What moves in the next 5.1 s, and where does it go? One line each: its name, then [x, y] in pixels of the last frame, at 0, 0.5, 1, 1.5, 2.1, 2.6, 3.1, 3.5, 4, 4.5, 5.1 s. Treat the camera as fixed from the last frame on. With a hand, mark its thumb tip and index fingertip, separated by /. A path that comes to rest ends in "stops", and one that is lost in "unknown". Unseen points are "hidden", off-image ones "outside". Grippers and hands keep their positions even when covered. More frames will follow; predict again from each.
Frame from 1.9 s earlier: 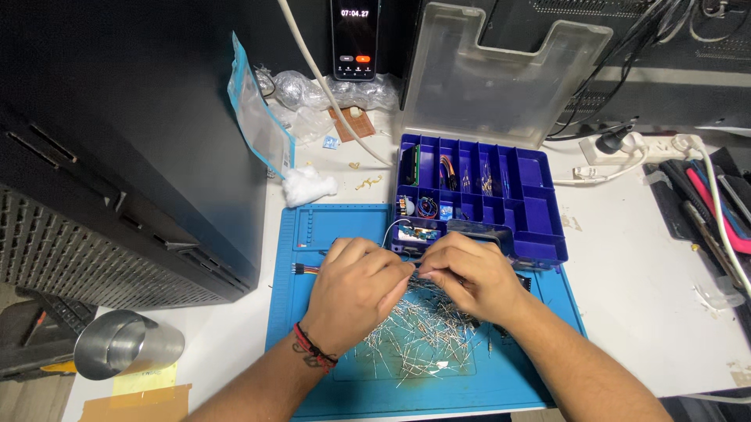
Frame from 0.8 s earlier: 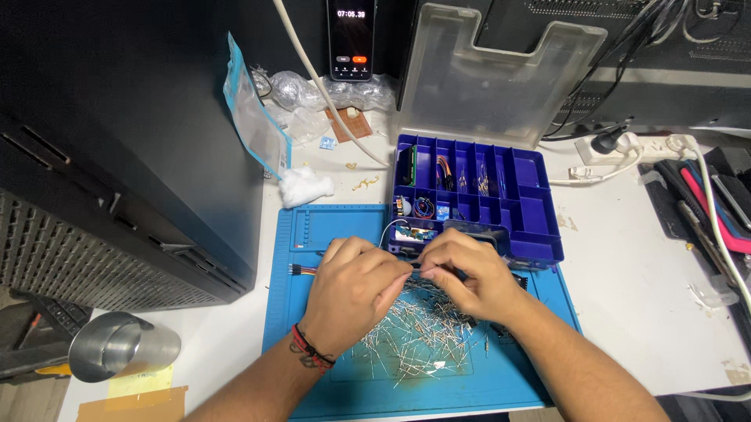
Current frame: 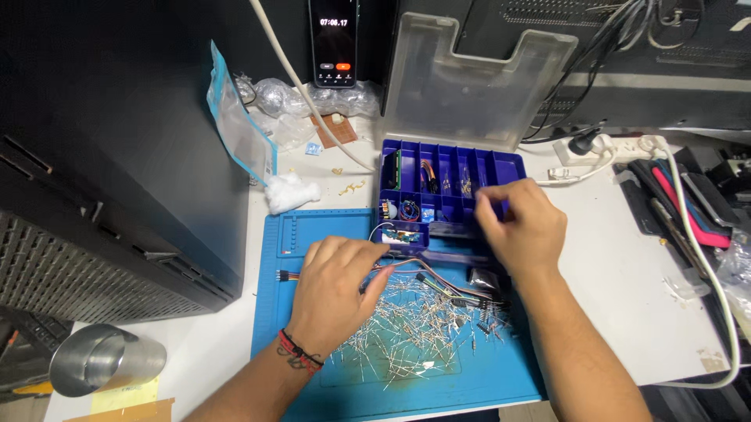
left hand: [392, 270]/[387, 250] [381, 270]/[388, 257] [385, 298]/[395, 288] [372, 286]/[399, 275] [389, 266]/[383, 251] [398, 274]/[400, 261] [391, 269]/[393, 267] [387, 266]/[389, 268] [390, 271]/[392, 271] [392, 275]/[391, 278] [399, 281]/[399, 266]
right hand: [484, 194]/[485, 199] [475, 185]/[482, 178] [462, 200]/[461, 205] [436, 235]/[432, 234] [398, 270]/[396, 265] [401, 269]/[402, 261] [400, 265]/[405, 259] [414, 259]/[409, 259] [404, 273]/[408, 263] [410, 272]/[406, 272] [408, 269]/[409, 264]

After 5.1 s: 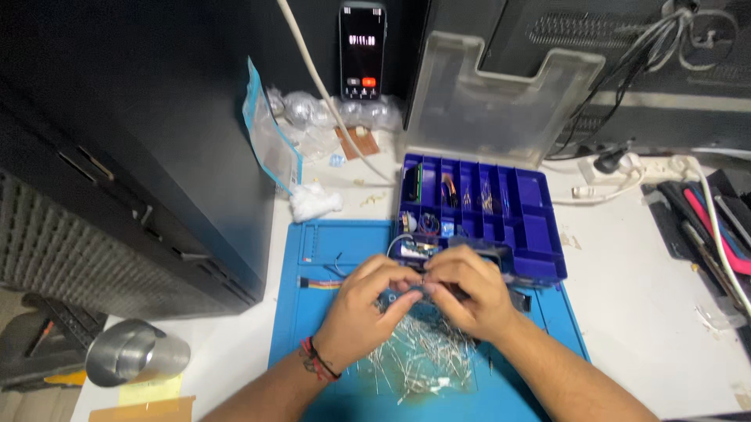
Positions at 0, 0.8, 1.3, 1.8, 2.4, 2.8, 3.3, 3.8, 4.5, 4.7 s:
small resistor with wire leads: [422, 285] [419, 284] [420, 284] [418, 284] [485, 207] hidden hidden hidden hidden hidden
left hand: [418, 294]/[418, 279] [416, 289]/[413, 283] [416, 288]/[415, 283] [414, 292]/[411, 288] [408, 279]/[405, 258] [405, 283]/[411, 269] [430, 330]/[437, 301] [420, 317]/[418, 321] [414, 287]/[416, 283] [420, 286]/[420, 275]
right hand: [428, 283]/[429, 278] [423, 287]/[427, 271] [426, 289]/[425, 284] [434, 279]/[427, 283] [484, 214]/[484, 214] [485, 200]/[485, 183] [479, 218]/[472, 209] [469, 230]/[462, 223] [419, 289]/[425, 280] [427, 281]/[429, 275]

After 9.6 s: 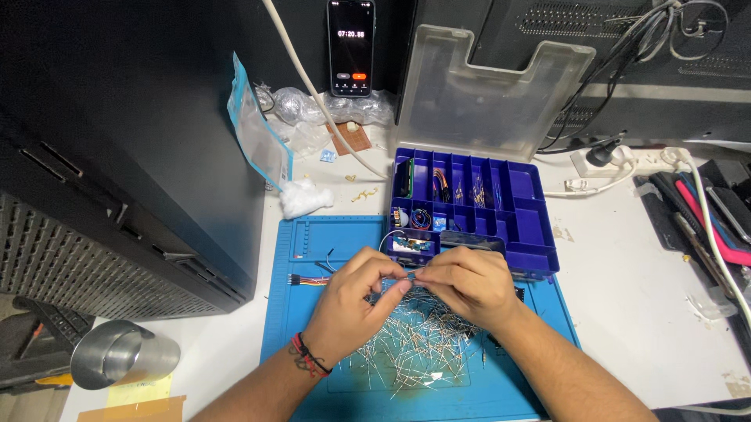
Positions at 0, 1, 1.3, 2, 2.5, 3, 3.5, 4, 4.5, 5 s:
small dark diode with wire leads: [412, 275] [444, 238] [492, 188] hidden hidden hidden hidden hidden hidden hidden
pile of loose wire-lead components: [411, 340] [411, 340] [411, 340] [421, 334] [420, 326] [416, 322] [421, 322] [412, 323] [399, 318] [399, 318]
left hand: [405, 284]/[404, 279] [403, 278]/[393, 248] [401, 277]/[398, 261] [432, 378]/[451, 340] [406, 331]/[415, 329] [424, 410]/[423, 372] [403, 347]/[405, 343] [395, 309]/[407, 298] [356, 403]/[356, 371] [338, 349]/[330, 329]
right hand: [416, 279]/[419, 273] [450, 241]/[450, 243] [498, 191]/[502, 189] [485, 201]/[487, 183] [504, 208]/[502, 192] [478, 401]/[484, 374] [441, 402]/[446, 353] [416, 415]/[414, 360] outside/[368, 378] [396, 409]/[390, 363]

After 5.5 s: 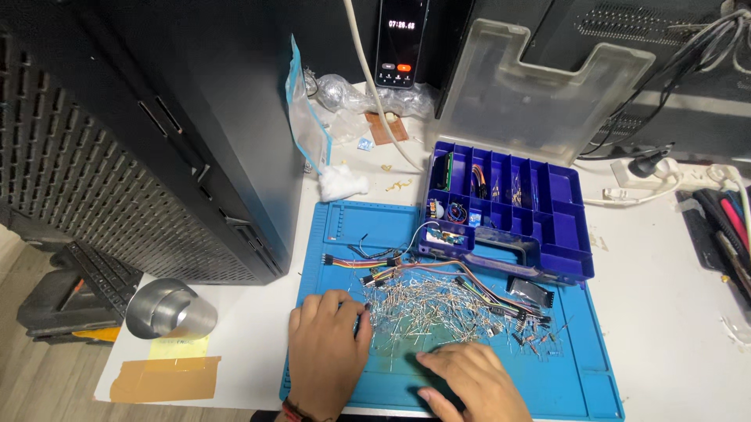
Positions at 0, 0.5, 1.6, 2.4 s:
left hand: [366, 314]/[361, 313] [376, 337]/[389, 327] [405, 353]/[399, 334] [398, 350]/[384, 354]
right hand: [421, 391]/[417, 357] [422, 372]/[429, 333] [558, 239]/[566, 221] [496, 337]/[497, 332]

